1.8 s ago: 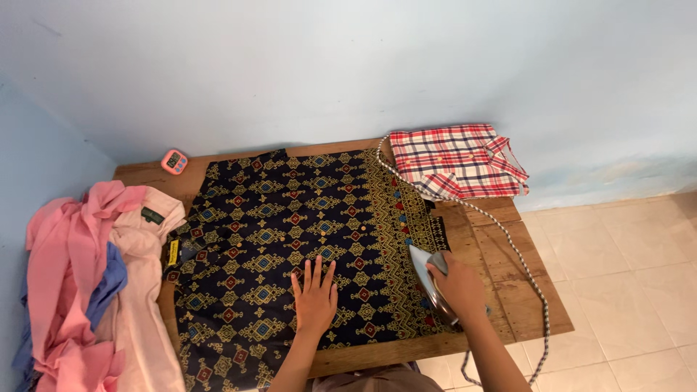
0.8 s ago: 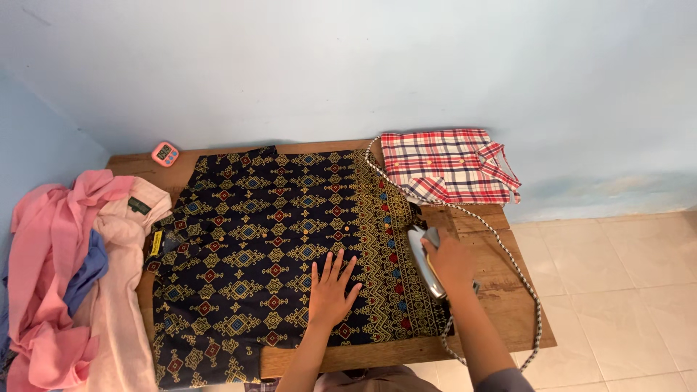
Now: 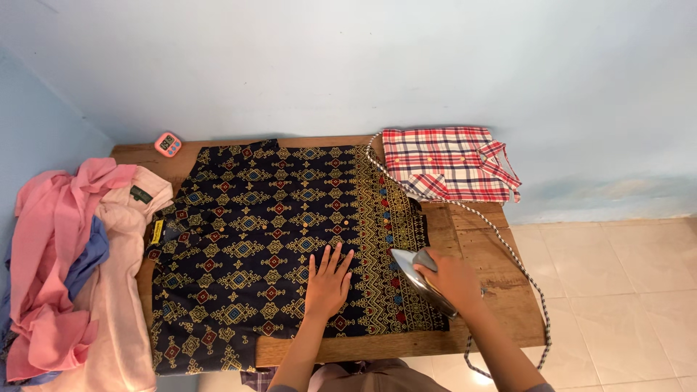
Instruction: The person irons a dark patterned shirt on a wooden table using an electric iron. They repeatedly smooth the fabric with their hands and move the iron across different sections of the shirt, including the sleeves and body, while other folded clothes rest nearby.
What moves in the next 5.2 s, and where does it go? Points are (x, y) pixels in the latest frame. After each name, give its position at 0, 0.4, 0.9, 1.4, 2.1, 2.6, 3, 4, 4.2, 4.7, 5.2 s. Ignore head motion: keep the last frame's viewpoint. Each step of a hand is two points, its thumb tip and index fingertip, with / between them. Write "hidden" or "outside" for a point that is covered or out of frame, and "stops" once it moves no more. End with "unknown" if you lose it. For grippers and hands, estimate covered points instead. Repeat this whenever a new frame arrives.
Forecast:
silver electric iron: (423, 279) (432, 276) (392, 320) (395, 317) (385, 298) (367, 299) (355, 288) (302, 291) (314, 289) stops
braided iron power cord: (503, 242) (503, 242) (503, 242) (503, 242) (503, 242) (503, 242) (503, 242) (503, 242) (503, 242) (493, 250) (517, 259)
left hand: (349, 272)/(351, 250) (348, 275)/(349, 253) (313, 284)/(304, 262) (309, 288)/(298, 264) (309, 287)/(297, 264) (296, 282)/(292, 261) (199, 284)/(190, 266) (223, 267)/(219, 246) (280, 256)/(281, 230) (466, 297)/(477, 271) (509, 305)/(515, 283)
right hand: (413, 271)/(421, 258) (422, 268)/(430, 253) (387, 333)/(379, 315) (385, 329)/(378, 314) (372, 301)/(369, 287) (350, 303)/(345, 287) (334, 292)/(331, 279) (274, 297)/(283, 269) (298, 279)/(307, 261) (511, 280)/(512, 276) (534, 297)/(504, 303)

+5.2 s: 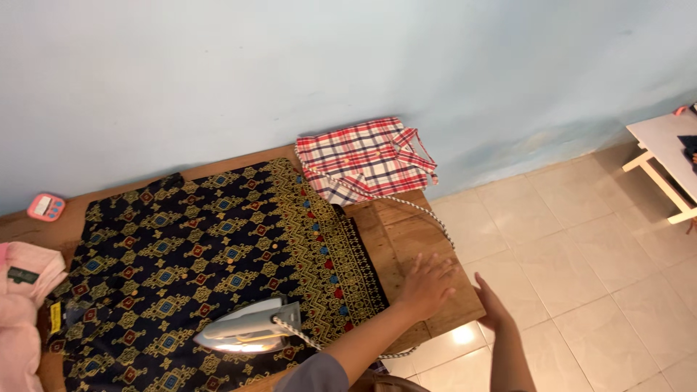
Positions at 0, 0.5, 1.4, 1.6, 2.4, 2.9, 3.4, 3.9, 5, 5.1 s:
silver electric iron: (251, 328) (251, 328) (251, 328) (251, 328) (251, 328) (241, 337) (277, 313) (155, 358) (286, 289) (272, 297)
braided iron power cord: (451, 244) (456, 260) (460, 255) (465, 220) (226, 227) (376, 192) stops
left hand: (453, 290)/(455, 267) (445, 350)/(457, 306) (435, 338)/(442, 329) (412, 291)/(414, 282) (201, 249)/(204, 238) (163, 315)/(159, 301) (109, 378)/(84, 361) (83, 360)/(72, 339) (94, 357)/(79, 334) (131, 344)/(121, 321)
right hand: (475, 272)/(452, 284) (474, 284)/(468, 288) (486, 281)/(486, 276) (471, 250)/(474, 233) (267, 257)/(253, 243) (237, 349)/(242, 310) (258, 320)/(283, 297) (131, 372)/(159, 338) (261, 285)/(298, 285) (250, 300)/(284, 295)

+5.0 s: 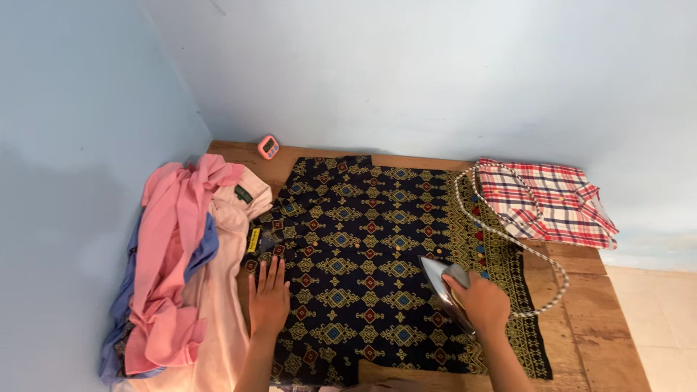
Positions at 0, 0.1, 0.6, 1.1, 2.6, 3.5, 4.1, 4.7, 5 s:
silver electric iron: (449, 289) (436, 291) (476, 292) (553, 277) (578, 247) stops
dark patterned shirt: (387, 269) (387, 269) (387, 269) (387, 269) (396, 272) (384, 285) (385, 285) (371, 297) (376, 300)
left hand: (286, 281)/(281, 258) (311, 283)/(307, 261) (351, 290)/(345, 267) (384, 289)/(379, 267) (320, 284)/(309, 267) (245, 291)/(228, 292) (236, 285)/(225, 287) (310, 307)/(297, 284) (309, 292)/(299, 272)
right hand: (440, 277)/(467, 290) (430, 286)/(451, 294) (470, 283)/(493, 289) (564, 277)/(574, 271) (510, 290)/(508, 278) (465, 298)/(472, 275) (465, 293)/(474, 273) (508, 331)/(519, 315) (534, 310)/(547, 304)

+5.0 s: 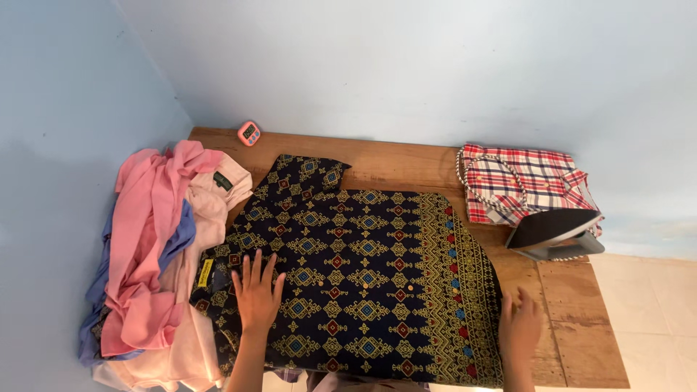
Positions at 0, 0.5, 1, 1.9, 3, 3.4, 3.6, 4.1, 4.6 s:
silver electric iron: (555, 234) (555, 234) (555, 234) (555, 234) (555, 234) (555, 234) (555, 234) (556, 237) (438, 221)
dark patterned shirt: (351, 283) (352, 279) (349, 292) (355, 281) (348, 269) (357, 269) stops
left hand: (283, 275)/(273, 255) (292, 268)/(280, 247) (290, 295)/(278, 271) (277, 227)/(268, 212) (279, 224)/(272, 204) (267, 252)/(252, 231) (293, 251)/(276, 230) (433, 289)/(426, 262) (338, 278)/(323, 257)
right hand: (506, 293)/(521, 288) (487, 272)/(504, 264) (470, 308)/(477, 293) (451, 222)/(454, 210) (443, 241)/(449, 228) (468, 278)/(482, 259) (533, 274)/(557, 268) (574, 243)/(574, 238) (447, 223)/(462, 212)

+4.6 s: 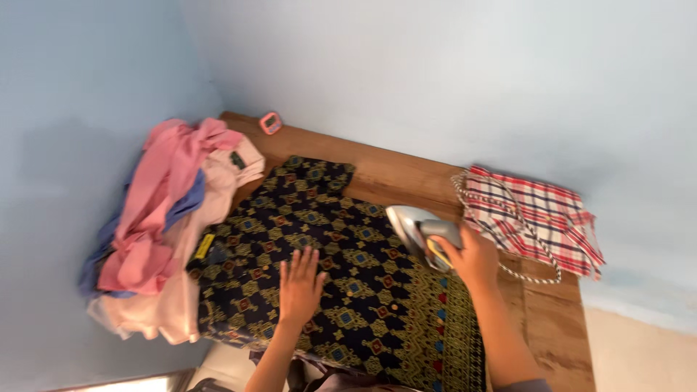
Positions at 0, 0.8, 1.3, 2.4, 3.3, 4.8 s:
silver electric iron: (427, 236) (283, 229) (265, 224) (301, 213) (348, 272) (459, 294)
left hand: (323, 273)/(314, 251) (242, 249)/(234, 235) (242, 238)/(234, 224) (241, 233)/(235, 214) (303, 260)/(299, 238) (312, 266)/(307, 241)
right hand: (436, 239)/(453, 232) (281, 225)/(299, 215) (267, 222)/(285, 210) (299, 210)/(323, 206) (349, 276)/(372, 262) (453, 286)/(478, 291)

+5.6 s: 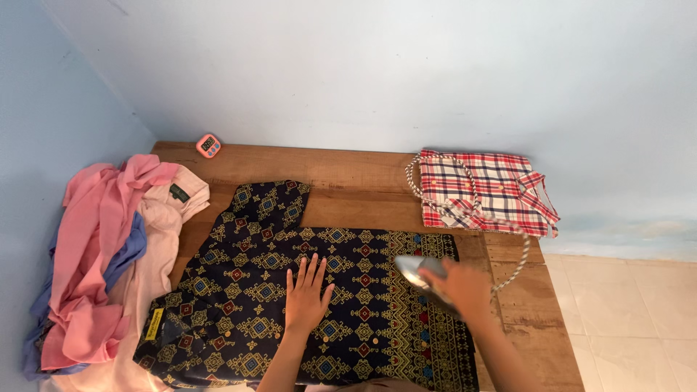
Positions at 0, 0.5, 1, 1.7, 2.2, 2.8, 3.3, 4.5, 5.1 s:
silver electric iron: (428, 281) (429, 269) (368, 289) (363, 268) (302, 261) (347, 273) (412, 273) (395, 314) (345, 289)
left hand: (332, 284)/(323, 259) (332, 283)/(323, 259) (300, 278)/(297, 259) (274, 273)/(271, 253) (273, 274)/(266, 253) (305, 271)/(298, 249) (323, 275)/(323, 254) (323, 276)/(323, 255) (225, 271)/(212, 254)
right hand: (421, 274)/(447, 274) (419, 259)/(446, 260) (360, 286)/(380, 273) (353, 263)/(383, 258) (292, 249)/(315, 249) (343, 261)/(366, 263) (408, 255)/(432, 265) (391, 324)/(408, 304) (342, 289)/(361, 273)

